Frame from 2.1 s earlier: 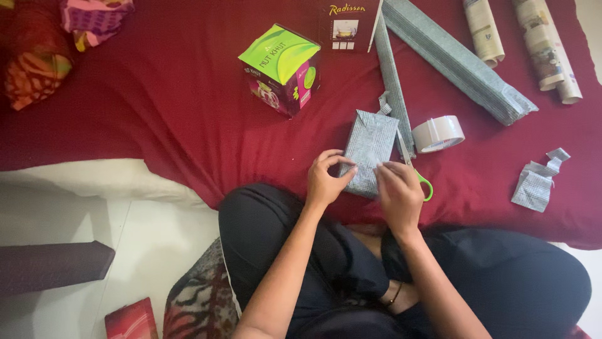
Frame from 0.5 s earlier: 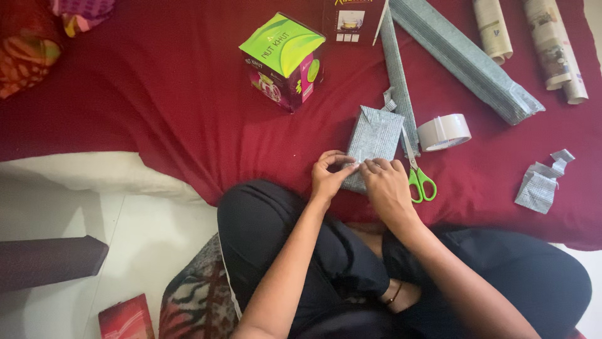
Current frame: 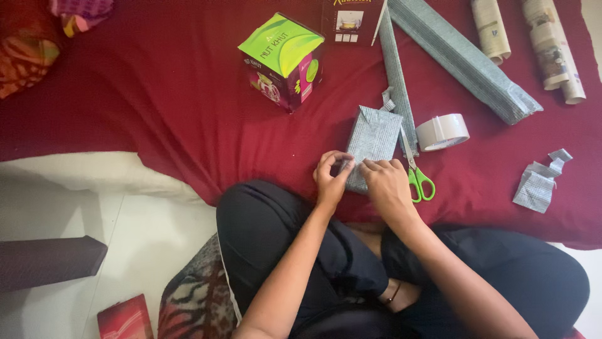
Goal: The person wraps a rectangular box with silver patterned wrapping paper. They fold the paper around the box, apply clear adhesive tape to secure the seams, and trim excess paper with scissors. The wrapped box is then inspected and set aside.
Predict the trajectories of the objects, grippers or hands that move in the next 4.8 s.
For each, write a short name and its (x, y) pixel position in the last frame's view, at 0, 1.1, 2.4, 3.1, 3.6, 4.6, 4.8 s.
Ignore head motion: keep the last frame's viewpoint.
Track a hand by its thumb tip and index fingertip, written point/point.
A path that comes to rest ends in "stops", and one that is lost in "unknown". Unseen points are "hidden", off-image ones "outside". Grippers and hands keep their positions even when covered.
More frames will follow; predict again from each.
box wrapped in silver patterned paper: (373, 149) (373, 151) (371, 148) (376, 151) (382, 148) (369, 160) (361, 152)
left hand: (352, 162)/(350, 158) (356, 158)/(345, 139) (333, 165)/(341, 133) (342, 187)/(353, 144) (347, 185)/(355, 146) (344, 150)/(336, 135) (335, 137)/(331, 134)
right hand: (368, 178)/(362, 166) (385, 177)/(391, 169) (393, 175)/(400, 146) (361, 200)/(365, 166) (353, 195)/(373, 161) (429, 133)/(391, 143) (396, 138)/(389, 138)

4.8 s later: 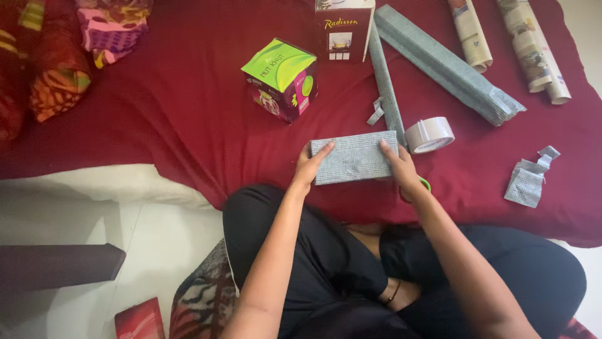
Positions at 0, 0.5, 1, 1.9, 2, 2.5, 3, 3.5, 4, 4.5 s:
box wrapped in silver patterned paper: (355, 157) (354, 153) (354, 149) (356, 150) (355, 151) (354, 150) (354, 150) (359, 147) stops
left hand: (329, 144)/(327, 143) (321, 132)/(320, 133) (328, 137)/(321, 132) (320, 135)/(316, 130) (321, 136)/(317, 129) (341, 163)/(323, 139) (337, 159)/(321, 137) (336, 165)/(317, 126) (333, 163)/(324, 130) (330, 154)/(323, 132)
right hand: (385, 142)/(381, 144) (400, 141)/(393, 136) (382, 142)/(397, 133) (370, 148)/(387, 124) (383, 149)/(397, 127) (384, 148)/(388, 135) (373, 156)/(382, 136) (384, 163)/(390, 134) (379, 166)/(395, 132) (383, 162)/(397, 136)

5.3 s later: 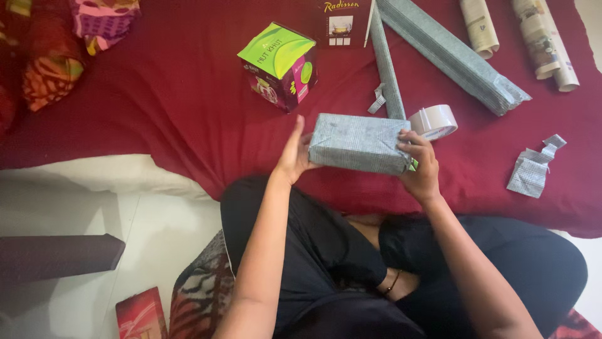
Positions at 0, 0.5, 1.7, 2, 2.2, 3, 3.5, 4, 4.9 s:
box wrapped in silver patterned paper: (360, 143) (369, 144) (371, 145) (369, 148) (365, 140) (360, 150) (356, 158) (357, 141) (346, 148)
left hand: (301, 124)/(322, 132) (322, 136)/(329, 130) (328, 164)/(323, 120) (326, 160)/(325, 117) (315, 142)/(317, 114) (326, 141)/(326, 131) (321, 140)/(326, 133) (332, 143)/(324, 129) (336, 146)/(321, 131)
right hand: (389, 161)/(403, 148) (396, 157)/(426, 127) (403, 177)/(409, 138) (400, 175)/(406, 142) (399, 172)/(400, 148) (411, 152)/(427, 131) (387, 159)/(417, 137) (388, 152)/(394, 138) (371, 163)/(371, 155)

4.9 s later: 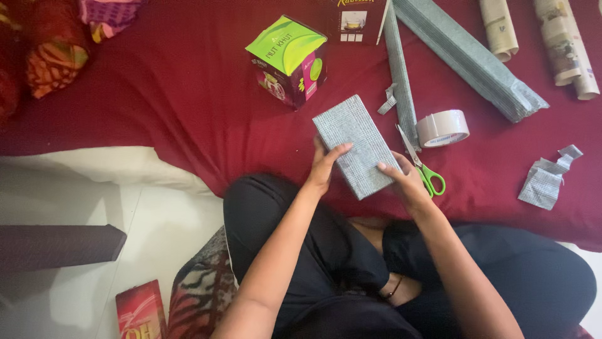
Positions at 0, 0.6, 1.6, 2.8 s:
box wrapped in silver patterned paper: (357, 147) (369, 136) (402, 150) (383, 138)
left hand: (347, 145)/(331, 127) (365, 153)/(343, 109) (365, 163)/(358, 122) (369, 158)/(357, 105)
right hand: (383, 165)/(382, 155) (370, 180)/(386, 145) (390, 158)/(407, 137) (390, 159)/(403, 121)

